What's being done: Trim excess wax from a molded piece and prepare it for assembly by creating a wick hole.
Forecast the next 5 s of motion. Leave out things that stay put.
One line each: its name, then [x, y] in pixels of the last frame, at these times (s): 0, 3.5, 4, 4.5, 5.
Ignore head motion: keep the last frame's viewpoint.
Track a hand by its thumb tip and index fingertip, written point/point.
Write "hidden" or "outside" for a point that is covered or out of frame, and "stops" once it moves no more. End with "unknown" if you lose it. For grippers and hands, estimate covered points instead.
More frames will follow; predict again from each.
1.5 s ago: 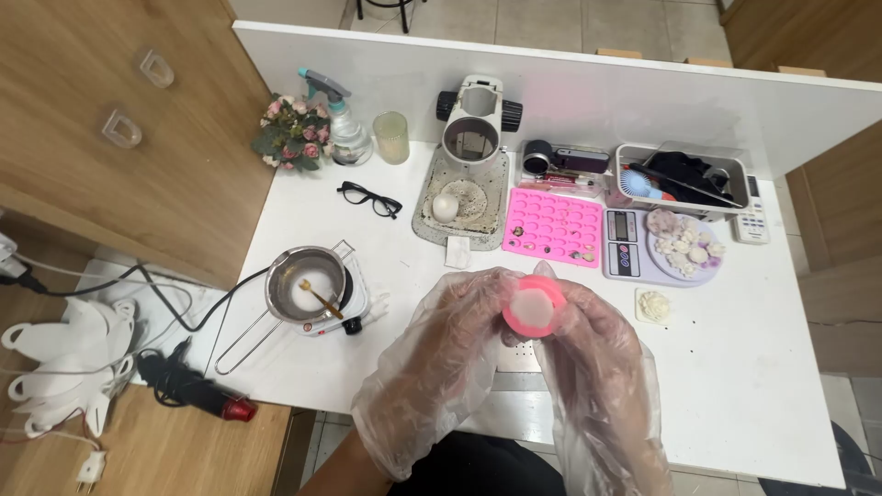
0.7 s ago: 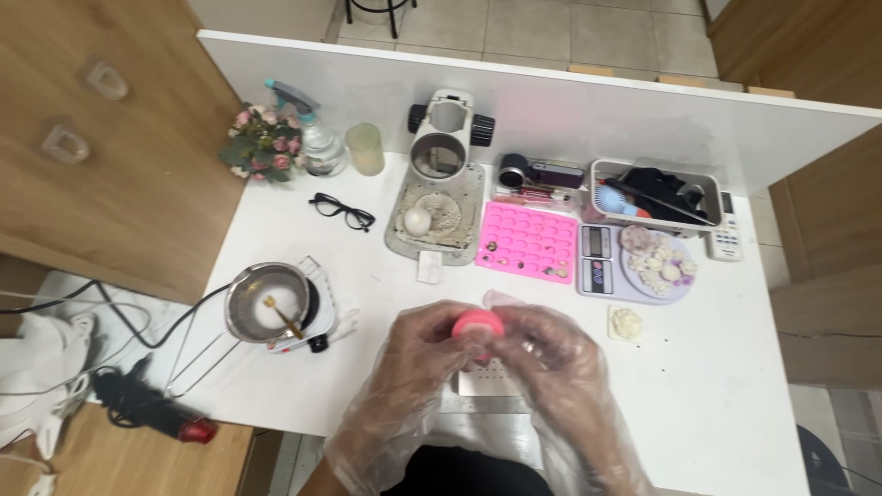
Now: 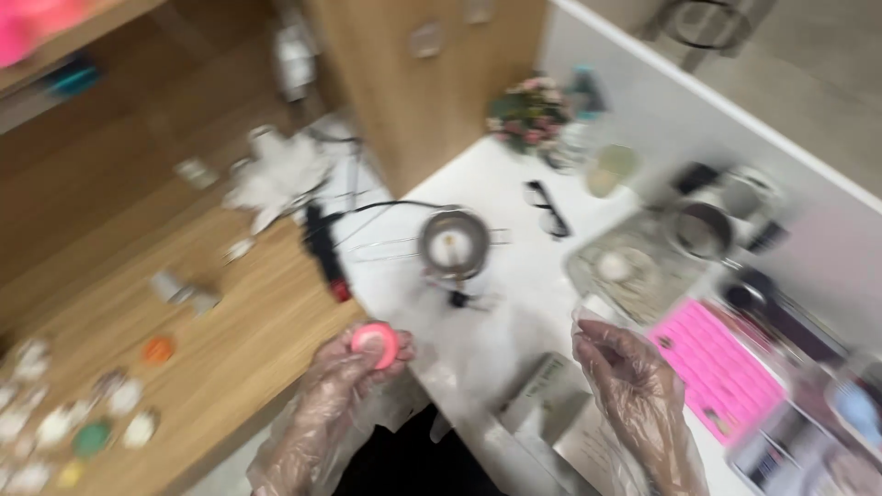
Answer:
round pink silicone mold with white wax: [373, 344] hidden [357, 277] [208, 218] [310, 279]

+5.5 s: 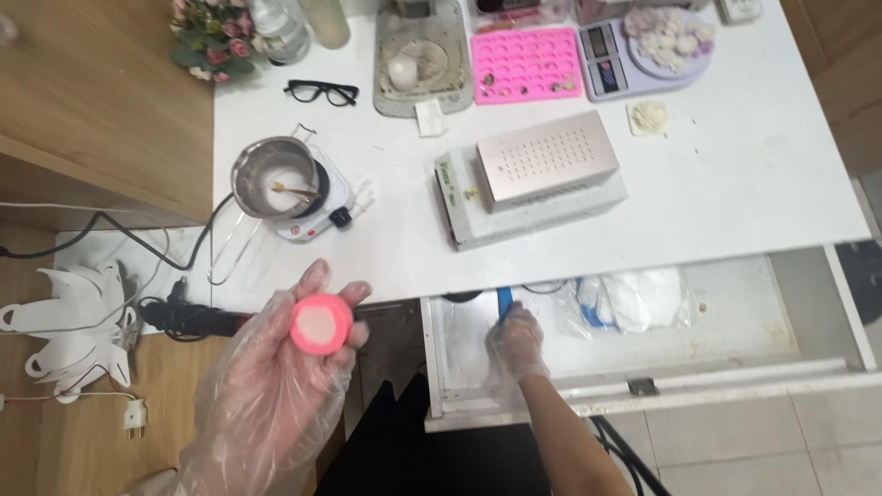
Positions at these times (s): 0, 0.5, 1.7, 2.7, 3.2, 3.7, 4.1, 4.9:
round pink silicone mold with white wax: [320, 324] [382, 285] [493, 132] [501, 93] [500, 90] [498, 91] [497, 87] [509, 14]
blue utility knife: [504, 303] [550, 339] [617, 122] [558, 110] [554, 95] [556, 110] [544, 92] [621, 141]
left hand: [277, 298]/[320, 273] [344, 259]/[378, 225] [452, 104]/[504, 90] [473, 51]/[512, 45] [470, 56]/[504, 43] [470, 47]/[509, 43] [470, 45]/[508, 41] outside
right hand: [504, 324]/[514, 309] [575, 393]/[552, 319] [606, 235]/[611, 167] [588, 221]/[588, 157] [586, 212]/[584, 147] [586, 222]/[585, 152] [590, 213]/[582, 147] [680, 252]/[679, 176]

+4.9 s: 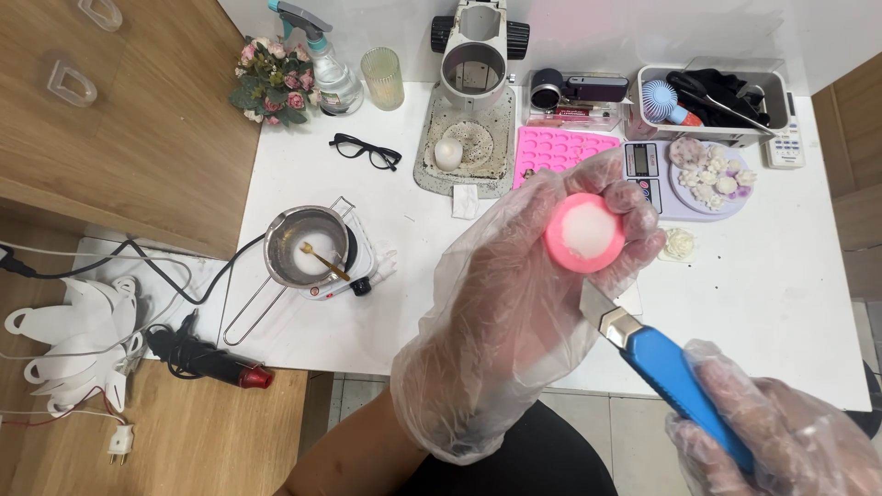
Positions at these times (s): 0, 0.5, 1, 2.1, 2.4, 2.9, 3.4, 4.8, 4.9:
round pink silicone mold with white wax: [586, 233] [602, 238] [602, 234] [588, 244] [573, 240] [544, 236] [553, 248] stops
blue utility knife: [673, 383] [685, 381] [691, 377] [646, 345] [636, 338] [692, 319] [635, 315] [628, 318] [628, 319]
left hand: [547, 172]/[612, 180] [548, 179]/[608, 185] [551, 176]/[622, 178] [552, 192]/[608, 199] [541, 194]/[594, 181] [512, 187]/[574, 168] [530, 189]/[594, 189] [534, 201]/[591, 196] [532, 202]/[591, 201]
right hand: [697, 425]/[709, 353] [699, 415]/[712, 345] [704, 411]/[720, 345] [659, 393]/[681, 324] [644, 376]/[652, 348] [698, 355]/[672, 319] [672, 337]/[632, 323] [662, 335]/[631, 328] [662, 335]/[631, 329]

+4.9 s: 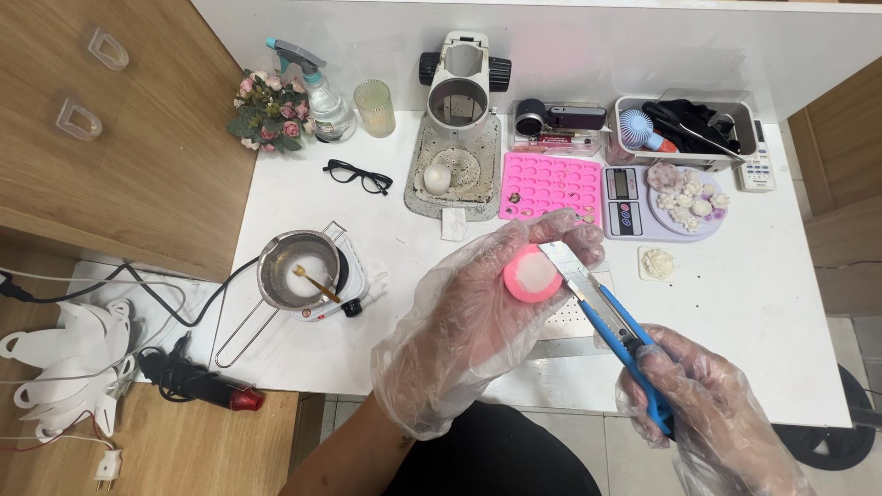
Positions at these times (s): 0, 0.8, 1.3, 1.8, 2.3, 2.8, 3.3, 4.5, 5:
round pink silicone mold with white wax: [532, 273] [531, 279] [534, 278] [530, 277] [536, 274] [506, 264] [515, 263] [512, 273] [492, 270]
blue utility knife: [615, 336] [618, 339] [619, 338] [612, 340] [621, 331] [679, 344] [597, 356] [563, 330] [548, 319]
left hand: [513, 224]/[569, 223] [521, 232]/[573, 229] [521, 233]/[570, 230] [525, 228]/[565, 224] [513, 224]/[570, 228] [493, 219]/[526, 219] [477, 217]/[526, 226] [484, 239]/[523, 231] [464, 235]/[502, 230]
right hand: [647, 351]/[619, 346] [656, 356]/[628, 349] [654, 356]/[624, 351] [648, 362]/[617, 357] [651, 359]/[626, 351] [705, 365]/[661, 354] [624, 376]/[621, 352] [569, 375]/[574, 321] [564, 366]/[563, 311]

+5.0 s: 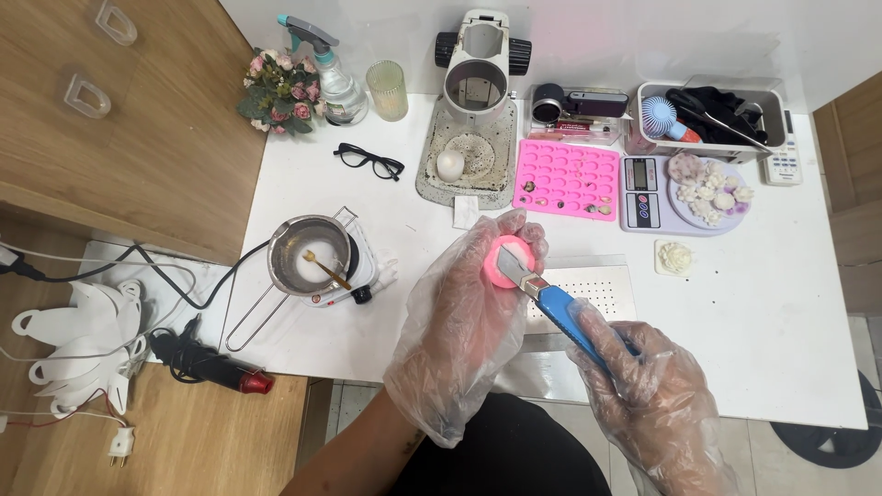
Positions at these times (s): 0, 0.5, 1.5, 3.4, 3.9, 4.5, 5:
round pink silicone mold with white wax: [509, 262] [504, 261] [388, 309] [148, 283] outside [126, 358] [170, 378]
blue utility knife: [564, 313] [564, 310] [471, 309] [406, 269] [482, 261] [543, 255] [460, 288]
left hand: [481, 225]/[520, 221] [481, 230]/[518, 231] [350, 276]/[393, 271] [66, 256]/[153, 215] unknown
right hand: [579, 361]/[580, 305] [580, 355]/[577, 302] [506, 338]/[474, 298] [406, 360]/[435, 302] unknown

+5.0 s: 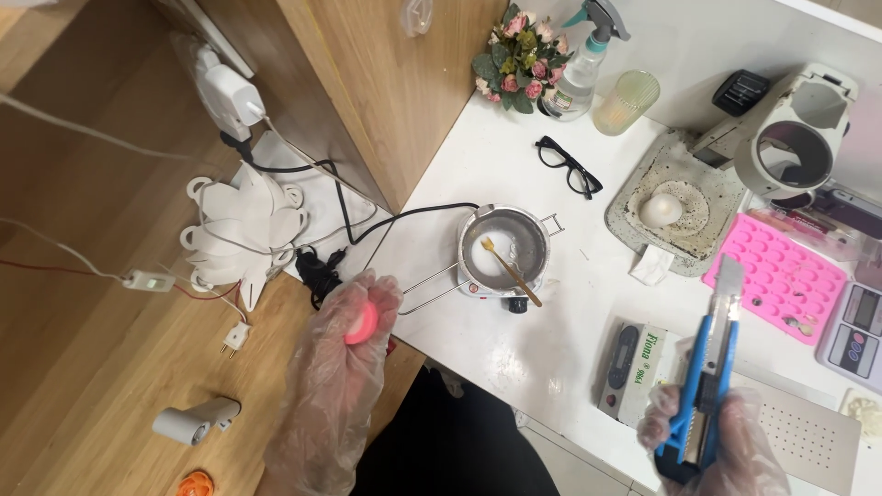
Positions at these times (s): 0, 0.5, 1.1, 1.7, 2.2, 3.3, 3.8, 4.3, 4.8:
round pink silicone mold with white wax: [360, 321] [391, 317] [543, 311] [840, 395] hidden outside outside [850, 360] [682, 286]
blue utility knife: [706, 372] [667, 385] [647, 366] [732, 421] [715, 436] outside [764, 454] [769, 441] [828, 453]
left hand: [351, 288]/[367, 280] [362, 279]/[408, 279] [500, 264]/[563, 237] unknown
right hand: [750, 396]/[689, 353] [696, 405]/[645, 382] [666, 378]/[631, 357] [756, 429]/[727, 412] [746, 431]/[724, 408] outside outside/[812, 478] outside/[820, 452] outside/[859, 447]

